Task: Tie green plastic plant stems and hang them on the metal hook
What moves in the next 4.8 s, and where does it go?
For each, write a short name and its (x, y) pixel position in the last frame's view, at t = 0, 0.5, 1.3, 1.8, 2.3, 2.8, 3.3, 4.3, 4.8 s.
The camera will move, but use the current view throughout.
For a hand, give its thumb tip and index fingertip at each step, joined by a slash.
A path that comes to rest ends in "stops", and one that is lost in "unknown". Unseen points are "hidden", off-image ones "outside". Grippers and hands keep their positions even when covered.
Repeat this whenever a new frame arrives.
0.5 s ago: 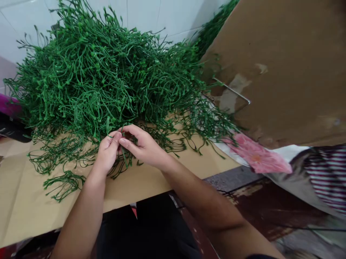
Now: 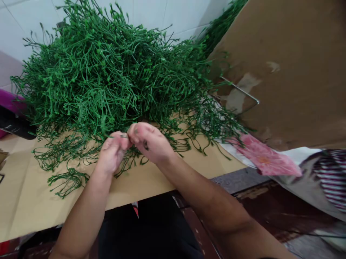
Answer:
green plastic stem sprig: (122, 140) (123, 133) (119, 130) (118, 129) (115, 131) (119, 129) (122, 137) (127, 133) (120, 138)
left hand: (117, 134)/(119, 149) (119, 127)/(124, 132) (121, 129)/(126, 129) (120, 129)/(125, 130) (115, 127)/(117, 131) (123, 129)/(122, 139) (127, 131)/(122, 146) (131, 133)/(135, 137) (124, 130)/(129, 132)
right hand: (141, 122)/(144, 140) (217, 98)/(222, 94) (117, 134)/(124, 142) (120, 137)/(122, 135) (121, 137)/(124, 139) (118, 132)/(128, 143) (126, 131)/(130, 144) (146, 137)/(143, 128) (121, 141)/(122, 144)

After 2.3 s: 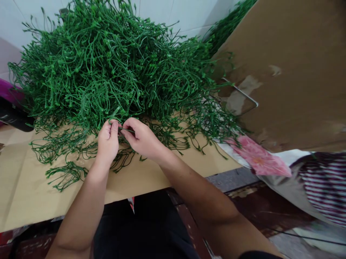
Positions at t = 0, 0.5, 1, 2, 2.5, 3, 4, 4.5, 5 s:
green plastic stem sprig: (117, 125) (121, 123) (125, 131) (130, 128) (123, 131) (115, 146) (111, 167) (117, 191) (135, 203)
left hand: (117, 121)/(119, 126) (126, 123)/(124, 134) (132, 125)/(125, 140) (134, 127)/(137, 132) (128, 124)/(132, 127) (118, 118)/(118, 133) (112, 171)/(120, 184) (124, 197)/(128, 208) (140, 212)/(142, 217)
right hand: (123, 131)/(126, 133) (121, 126)/(130, 137) (130, 124)/(132, 138) (149, 132)/(146, 123) (125, 134)/(124, 139) (116, 160)/(129, 169) (201, 125)/(199, 120) (197, 136)/(193, 130) (124, 175)/(121, 178)

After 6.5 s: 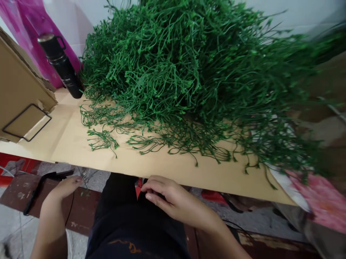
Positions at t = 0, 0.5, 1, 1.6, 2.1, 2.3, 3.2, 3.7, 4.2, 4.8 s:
bunch of green plastic stems: (145, 143) (145, 143) (162, 136) (141, 126) (136, 127) (147, 133) (136, 140) (107, 131) (152, 131) (163, 133)
left hand: (84, 178)/(83, 181) (122, 142)/(123, 146) (158, 143)/(160, 133) (150, 123)/(146, 125) (135, 115)/(138, 114) (148, 123)/(149, 118) (141, 127)/(144, 123) (103, 109)/(101, 115) (154, 125)/(162, 119) (161, 121)/(174, 119)
right hand: (146, 193)/(142, 195) (147, 155)/(145, 148) (175, 128)/(169, 131) (158, 144)/(161, 129) (167, 140)/(175, 122) (163, 138)/(173, 120) (170, 133)/(163, 127) (174, 135)/(175, 123) (169, 140)/(170, 129) (163, 135)/(167, 127)

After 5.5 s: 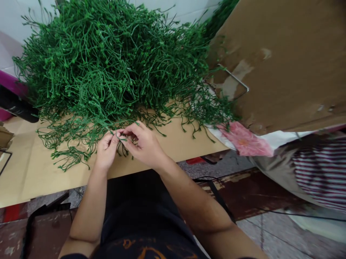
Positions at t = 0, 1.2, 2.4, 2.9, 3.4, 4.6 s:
bunch of green plastic stems: (120, 140) (121, 138) (103, 155) (125, 149) (128, 145) (125, 143)
left hand: (120, 134)/(125, 135) (120, 133)/(124, 136) (110, 138)/(111, 149) (123, 135)/(126, 140) (125, 137)/(125, 145) (123, 134)/(119, 135)
right hand: (121, 138)/(123, 137) (120, 128)/(127, 137) (126, 121)/(136, 136) (222, 83)/(228, 94) (124, 135)/(128, 140) (124, 139)/(129, 137)

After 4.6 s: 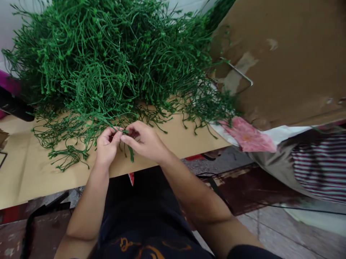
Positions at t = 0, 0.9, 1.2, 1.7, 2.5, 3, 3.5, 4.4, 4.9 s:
bunch of green plastic stems: (125, 141) (126, 141) (123, 143) (127, 146) (113, 147) (128, 143) (126, 146) (123, 146) (124, 148)
left hand: (124, 132)/(119, 133) (122, 133)/(122, 133) (120, 134)/(120, 136) (127, 137)/(123, 145) (112, 131)/(114, 140) (133, 139)/(125, 136) (129, 134)/(125, 141) (129, 135)/(126, 138) (128, 139)/(123, 143)
right hand: (124, 137)/(130, 135) (124, 128)/(131, 132) (117, 134)/(127, 134) (124, 138)/(131, 142) (139, 120)/(142, 127) (122, 133)/(128, 138) (126, 132)/(133, 140) (124, 135)/(133, 138) (125, 134)/(132, 141)

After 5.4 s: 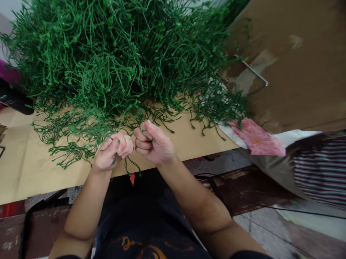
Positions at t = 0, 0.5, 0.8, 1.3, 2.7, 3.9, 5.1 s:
bunch of green plastic stems: (122, 151) (127, 148) (131, 145) (131, 146) (116, 150) (120, 141) (130, 138)
left hand: (122, 138)/(118, 152) (130, 128)/(131, 137) (138, 133)/(134, 137) (123, 125)/(136, 131) (113, 121)/(114, 132) (111, 124)/(115, 126) (131, 131)/(132, 136)
right hand: (142, 122)/(148, 137) (226, 89)/(234, 88) (132, 137)/(135, 133) (217, 96)/(226, 89) (122, 150)/(128, 155) (121, 138)/(124, 145) (217, 98)/(227, 92)

